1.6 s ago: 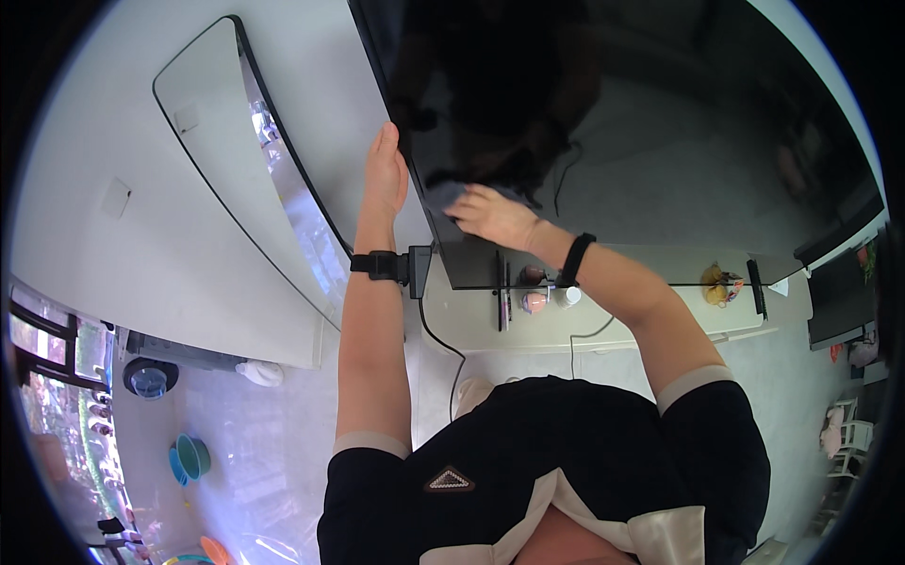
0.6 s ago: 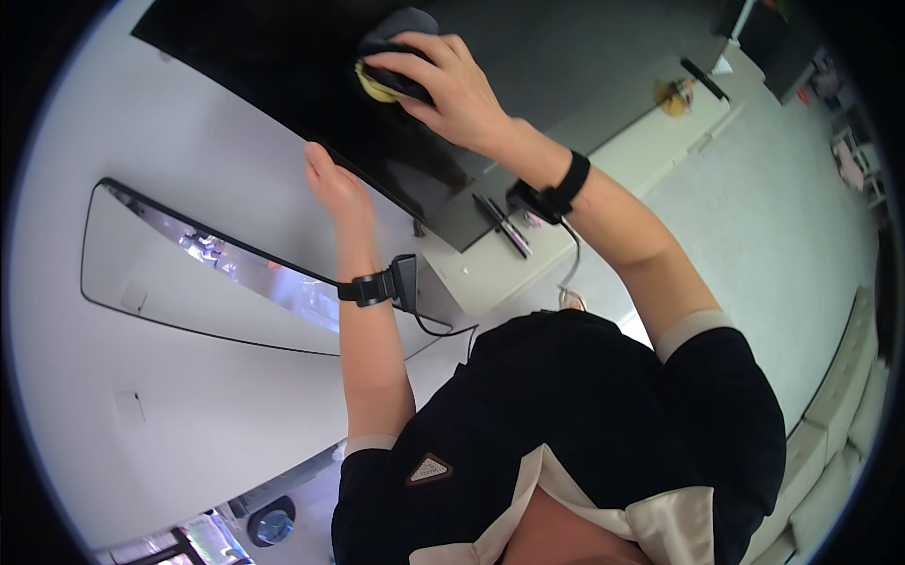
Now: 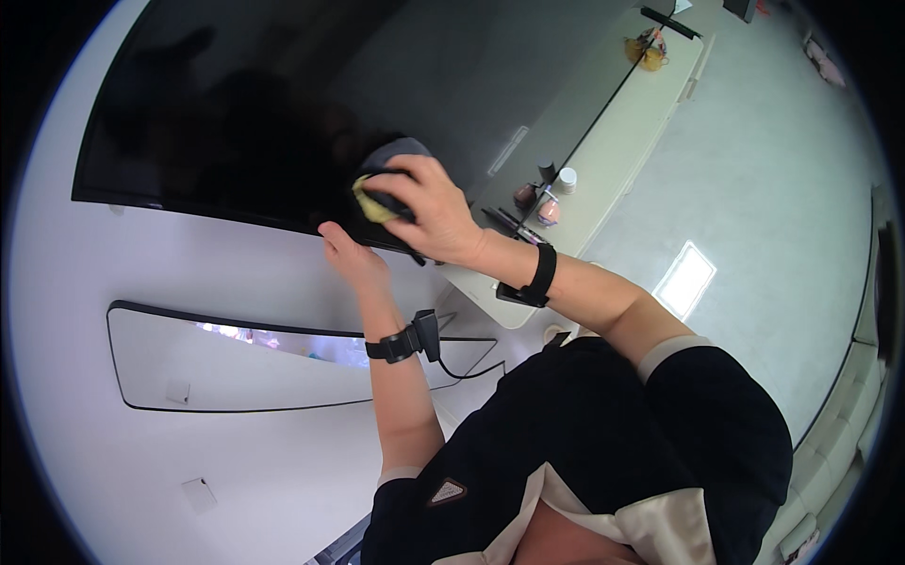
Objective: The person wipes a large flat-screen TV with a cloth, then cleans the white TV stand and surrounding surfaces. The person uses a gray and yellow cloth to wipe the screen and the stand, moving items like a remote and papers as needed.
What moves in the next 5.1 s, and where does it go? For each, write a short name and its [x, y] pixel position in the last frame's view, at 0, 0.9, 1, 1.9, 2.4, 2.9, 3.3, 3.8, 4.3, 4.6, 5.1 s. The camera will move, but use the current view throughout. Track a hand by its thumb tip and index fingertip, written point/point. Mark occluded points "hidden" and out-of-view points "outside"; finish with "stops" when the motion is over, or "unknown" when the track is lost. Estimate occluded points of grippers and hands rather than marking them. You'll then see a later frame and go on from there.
gray and yellow cloth: [387, 179] [419, 156] [332, 187] [415, 51] [440, 256] [353, 204] [496, 103] [533, 62] outside [557, 77] [561, 5]
left hand: [313, 225]/[338, 205] [324, 223]/[351, 227] [323, 221]/[342, 202] [320, 227]/[349, 242] [320, 227]/[349, 233] [336, 225]/[349, 198] [318, 230]/[334, 204] [297, 252]/[303, 234] [339, 162]/[306, 137] [384, 125]/[361, 104] [420, 116]/[411, 104]
right hand: [403, 216]/[389, 189] [433, 169]/[436, 151] [362, 217]/[330, 212] [433, 77]/[424, 31] [453, 219]/[444, 226] [367, 244]/[336, 222] [481, 108]/[490, 74] [521, 53]/[535, 39] [490, 16]/outside [558, 58]/[563, 56] [544, 32]/[549, 8]

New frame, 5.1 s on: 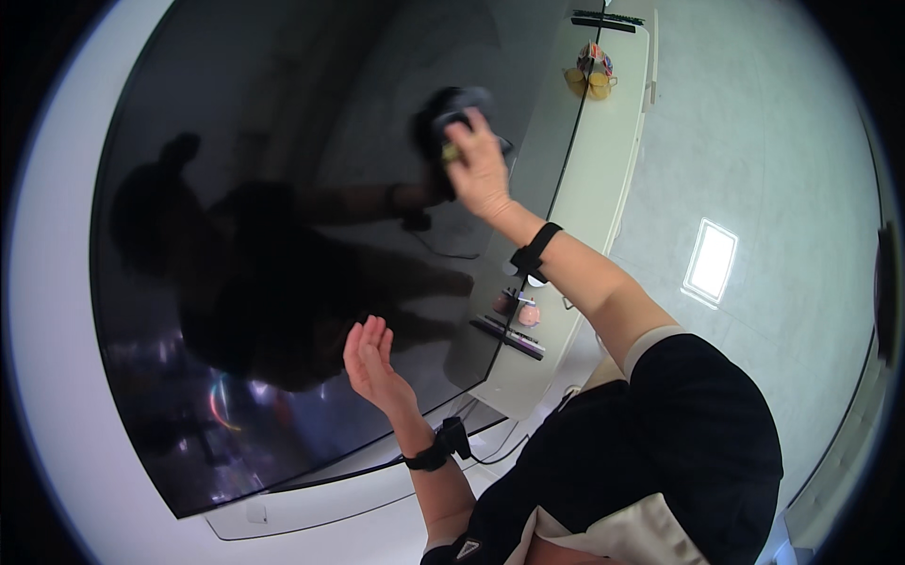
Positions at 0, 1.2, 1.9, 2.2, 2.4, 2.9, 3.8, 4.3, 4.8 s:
gray and yellow cloth: [464, 124] [524, 146] [539, 168] [496, 263] [533, 196] [506, 281] [468, 366] [508, 332] [500, 334]
left hand: [365, 342]/[357, 322] [437, 311]/[438, 297] [440, 313]/[437, 297] [441, 311]/[440, 295] [444, 317]/[442, 301] [444, 343]/[445, 332] [429, 375]/[427, 373] [430, 379]/[431, 378] [432, 381]/[431, 379]
right hand: [458, 166]/[451, 139] [524, 150]/[532, 138] [534, 162]/[545, 159] [496, 262]/[504, 238] [531, 199]/[539, 184] [500, 281]/[511, 274] [464, 361]/[473, 349] [500, 336]/[510, 322] [501, 322]/[497, 320]

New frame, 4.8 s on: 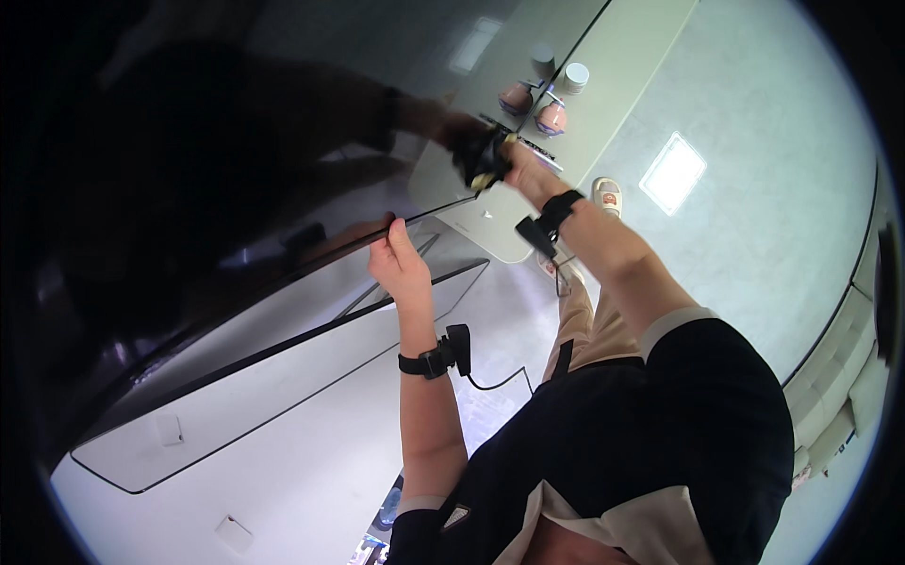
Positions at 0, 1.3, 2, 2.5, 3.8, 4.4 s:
gray and yellow cloth: [489, 160] [525, 58] outside outside hidden hidden
left hand: [394, 220]/[392, 214] [379, 229]/[386, 229] [374, 222]/[385, 220] [490, 39]/[487, 30] outside unknown
right hand: [494, 144]/[487, 140] [510, 75]/[532, 55] [514, 14]/outside unknown

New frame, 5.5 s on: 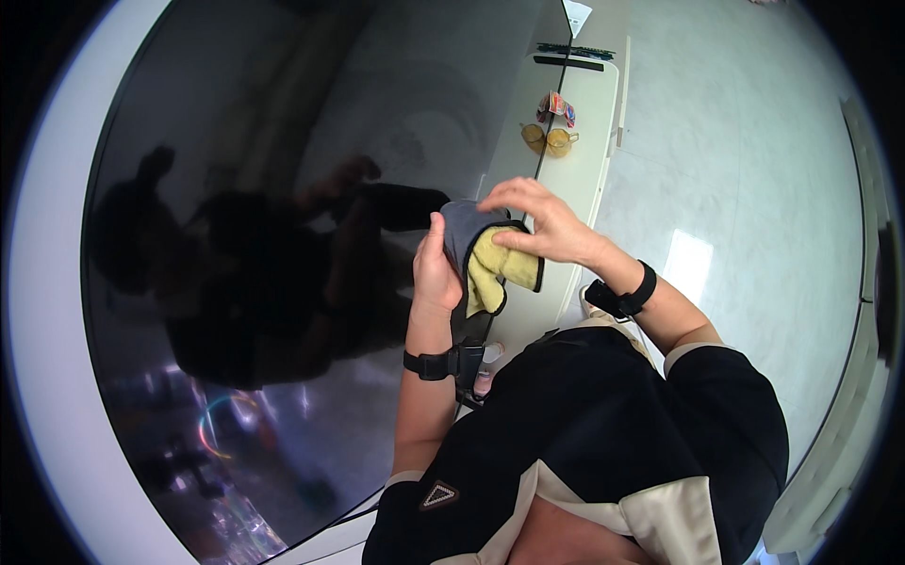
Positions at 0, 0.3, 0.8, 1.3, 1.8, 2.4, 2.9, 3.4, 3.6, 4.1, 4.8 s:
gray and yellow cloth: [489, 254] [505, 257] [494, 253] [547, 248] [511, 246] [493, 240] [399, 139] [508, 245] [493, 176] [516, 255] [512, 236]
left hand: [430, 215]/[464, 211] [503, 250]/[502, 241] [468, 235]/[481, 222] [528, 258]/[521, 226] [456, 222]/[457, 225] [470, 224]/[464, 197] [433, 243]/[423, 223] [461, 264]/[458, 248] stops
right hand: [504, 223]/[499, 207] [502, 207]/[498, 193] [528, 244]/[518, 210] [529, 224]/[507, 228] [550, 236]/[541, 243] [499, 208]/[483, 210] [384, 204]/[366, 156] [508, 221]/[496, 235] [479, 190]/[495, 173] [519, 235]/[509, 247] [512, 219]/[509, 222]

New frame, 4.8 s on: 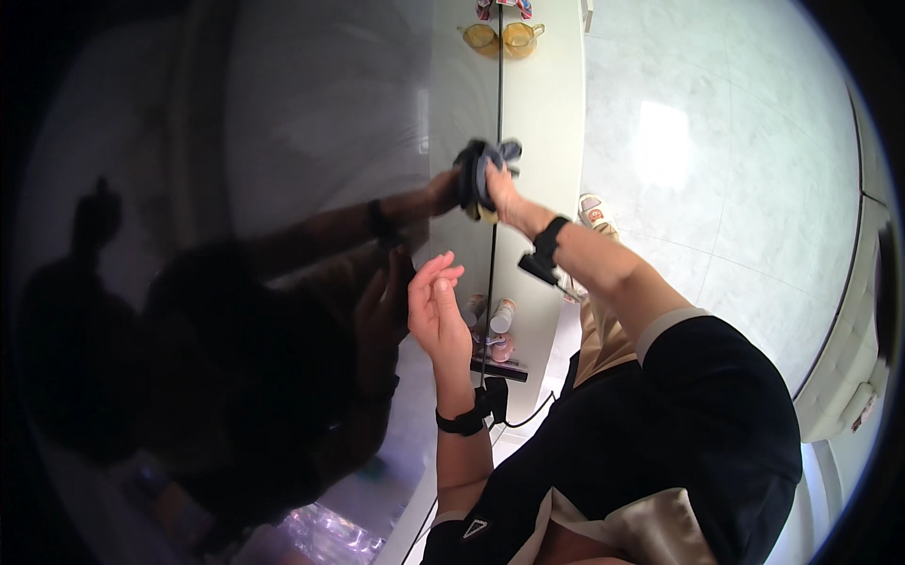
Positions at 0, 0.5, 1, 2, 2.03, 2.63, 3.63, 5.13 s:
gray and yellow cloth: [488, 175] [344, 182] [480, 215] [386, 88] [338, 91] [408, 50] outside outside
left hand: [440, 280]/[442, 259] [422, 293]/[434, 287] [431, 294]/[443, 288] [406, 280]/[396, 248] [396, 281]/[383, 248] [329, 274]/[322, 233] [326, 22]/[323, 0] outside
right hand: [483, 155]/[479, 156] [349, 266]/[323, 209] [460, 204]/[475, 200] [371, 175]/[375, 118] [322, 229]/[296, 134] [384, 26]/[412, 12] outside outside

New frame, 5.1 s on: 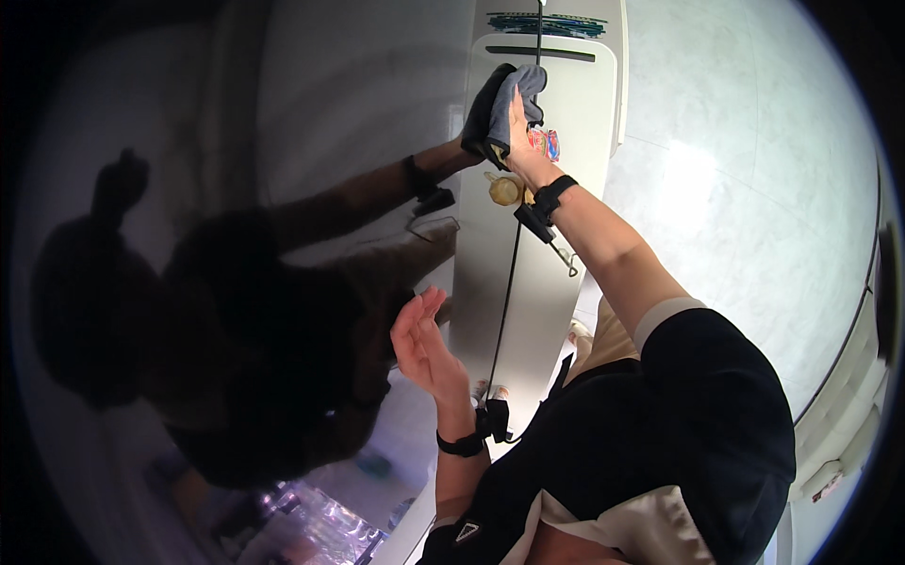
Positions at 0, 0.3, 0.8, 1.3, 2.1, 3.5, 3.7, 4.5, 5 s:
gray and yellow cloth: [512, 110] [462, 162] [484, 224] [463, 231] [472, 268] hidden outside outside [550, 41]
left hand: [423, 320]/[416, 296] [420, 315]/[416, 291] [434, 330]/[430, 309] [433, 343]/[428, 323] [423, 357]/[415, 329] [299, 335]/[271, 276] [319, 311]/[287, 243] [328, 302]/[296, 234] [327, 331]/[270, 257]
right hand: [505, 98]/[509, 83] [436, 188]/[459, 145] [468, 239]/[483, 212] [439, 249]/[452, 209] [465, 241]/[477, 233] unknown

